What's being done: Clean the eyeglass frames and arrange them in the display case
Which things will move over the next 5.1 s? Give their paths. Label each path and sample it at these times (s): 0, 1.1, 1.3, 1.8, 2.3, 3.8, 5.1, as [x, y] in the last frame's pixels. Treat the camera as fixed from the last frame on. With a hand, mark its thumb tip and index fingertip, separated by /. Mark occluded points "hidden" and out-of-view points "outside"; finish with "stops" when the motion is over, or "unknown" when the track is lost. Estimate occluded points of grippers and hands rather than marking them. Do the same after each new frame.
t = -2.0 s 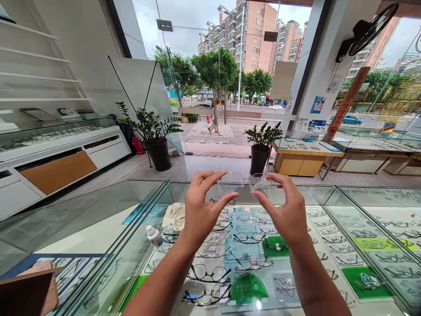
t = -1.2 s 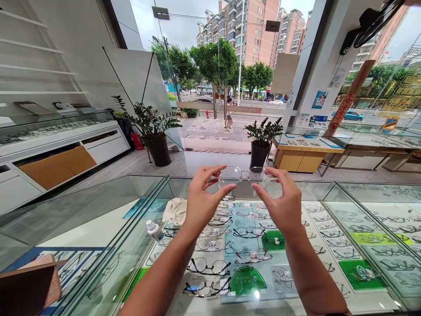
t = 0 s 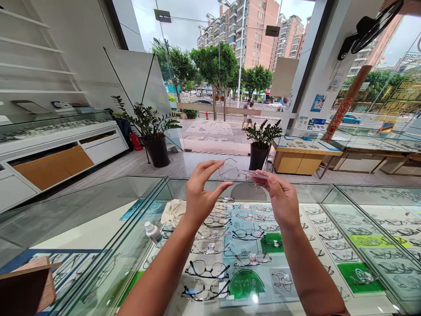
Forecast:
clear pink-tinted eyeglasses: [242, 173] [243, 188] [243, 188] [250, 195] [260, 222] [272, 274] [255, 277]
left hand: [232, 182]/[224, 162] [236, 195]/[239, 177] [237, 196]/[239, 177] [244, 202]/[242, 176] [265, 234]/[261, 227] [259, 273]/[258, 271] [238, 226]/[234, 227]
right hand: [269, 177]/[257, 173] [251, 192]/[248, 195] [250, 192]/[248, 195] [255, 197]/[254, 200] [267, 232]/[260, 226] [287, 228]/[298, 244] [261, 272]/[260, 275]

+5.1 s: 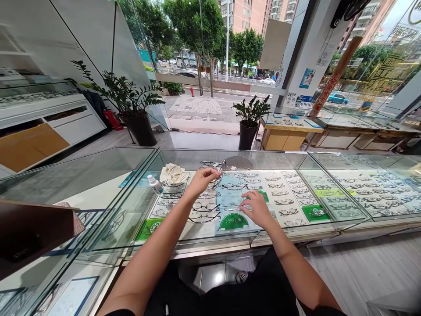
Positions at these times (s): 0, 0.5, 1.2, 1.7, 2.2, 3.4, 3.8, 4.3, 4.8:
thin round metal eyeglasses: [218, 171] [226, 168] [223, 145] [223, 145] [221, 144] [215, 140] [220, 142] [223, 144] [223, 151]
left hand: [221, 172]/[219, 176] [229, 167]/[226, 170] [223, 144]/[221, 150] [222, 144]/[222, 149] [221, 140]/[220, 146] [214, 139]/[216, 139] [219, 142]/[221, 144] [222, 144]/[223, 147] [218, 149]/[222, 153]
right hand: [241, 207]/[240, 209] [239, 186]/[238, 187] [226, 145]/[228, 151] [227, 145]/[228, 150] [227, 143]/[227, 149] [219, 155]/[214, 137] [231, 145]/[236, 126] [224, 150]/[220, 141] [217, 153]/[212, 154]

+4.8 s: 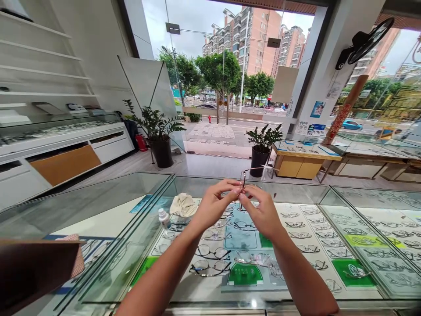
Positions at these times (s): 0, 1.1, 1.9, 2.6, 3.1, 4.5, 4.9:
thin round metal eyeglasses: [243, 189] [255, 209] [243, 184] [235, 191] [249, 181] [256, 196] [262, 200]
small white spray bottle: [164, 219] [163, 216] [222, 182] [223, 187] [234, 195] [164, 193] [152, 207]
left hand: [240, 191]/[243, 194] [172, 208]/[172, 217] [222, 170]/[224, 193] [231, 176]/[224, 194] [245, 189]/[229, 200] [173, 189]/[172, 192] [162, 207]/[155, 203]
right hand: [238, 195]/[232, 194] [252, 215]/[246, 219] [241, 185]/[235, 195] [233, 191]/[227, 202] [250, 178]/[242, 186] [255, 195]/[247, 202] [261, 203]/[254, 206]

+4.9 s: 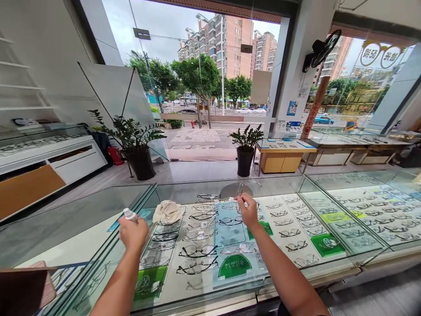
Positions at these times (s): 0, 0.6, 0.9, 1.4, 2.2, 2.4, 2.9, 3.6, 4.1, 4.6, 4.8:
thin round metal eyeglasses: [240, 195] [240, 194] [241, 195] [241, 196] [225, 190] [217, 185] [215, 179] [214, 182] [213, 184] [212, 181] [214, 181]
beige cleaning cloth: [168, 212] [168, 212] [168, 212] [172, 209] [182, 199] [198, 188] [209, 193] [208, 190] [210, 182] [212, 183] [214, 184]
left hand: [143, 218]/[134, 214] [147, 216]/[124, 212] [172, 211]/[168, 202] [167, 208]/[168, 208] [175, 168]/[172, 169] [191, 165]/[188, 166] [210, 174]/[212, 176] [212, 175]/[212, 184] [212, 177]/[218, 176] stops
right hand: [239, 197]/[234, 201] [240, 196]/[235, 201] [240, 197]/[235, 201] [240, 197]/[236, 202] [226, 188]/[221, 197] [217, 184]/[211, 192] [211, 183]/[207, 191] [209, 186]/[204, 196] [207, 187]/[207, 199] [210, 186]/[218, 199] [212, 183]/[223, 198]

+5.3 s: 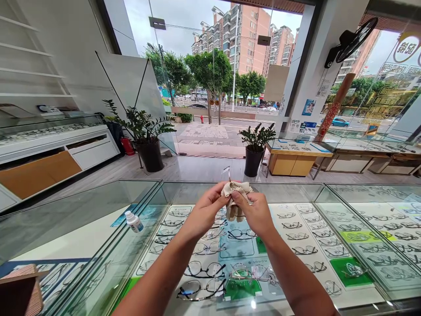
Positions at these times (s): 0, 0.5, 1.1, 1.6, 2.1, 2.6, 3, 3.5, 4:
thin round metal eyeglasses: [234, 192] [235, 193] [235, 192] [227, 192] [226, 192] [225, 194] [225, 195] [230, 194] [232, 195]
beige cleaning cloth: [236, 198] [237, 201] [237, 200] [228, 197] [228, 195] [226, 199] [225, 199] [229, 198] [230, 202]
left hand: [233, 194]/[239, 185] [235, 191]/[243, 188] [239, 195]/[242, 198] [228, 186]/[228, 186] [222, 184]/[225, 184] [225, 195]/[229, 192] [223, 192]/[227, 193] [227, 192]/[229, 190] [230, 194]/[232, 189]
right hand: [232, 192]/[241, 212] [234, 191]/[241, 211] [235, 189]/[238, 210] [233, 192]/[235, 214] [228, 197]/[226, 209] [226, 206]/[221, 210] [227, 207]/[221, 211] [230, 204]/[223, 207] [231, 203]/[224, 210]

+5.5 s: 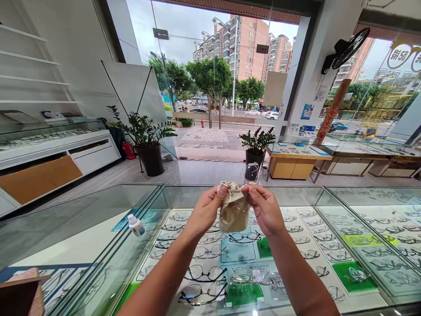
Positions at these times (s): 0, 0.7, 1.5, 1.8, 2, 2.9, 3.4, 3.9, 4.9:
beige cleaning cloth: [234, 207] [236, 211] [238, 217] [239, 220] [239, 218] [235, 220] [232, 225] [233, 221] [233, 213]
left hand: [227, 186]/[234, 196] [242, 198]/[241, 198] [243, 195]/[241, 190] [245, 197]/[247, 197] [247, 202]/[249, 201] [245, 206]/[244, 204] [239, 198]/[235, 208] [238, 196]/[235, 206] [239, 197]/[238, 203]
right hand: [250, 187]/[242, 190] [247, 188]/[239, 189] [245, 190]/[239, 190] [245, 191]/[238, 192] [247, 190]/[239, 192] [244, 193]/[238, 193] [240, 196]/[237, 197] [240, 195]/[236, 195] [243, 192]/[239, 192]

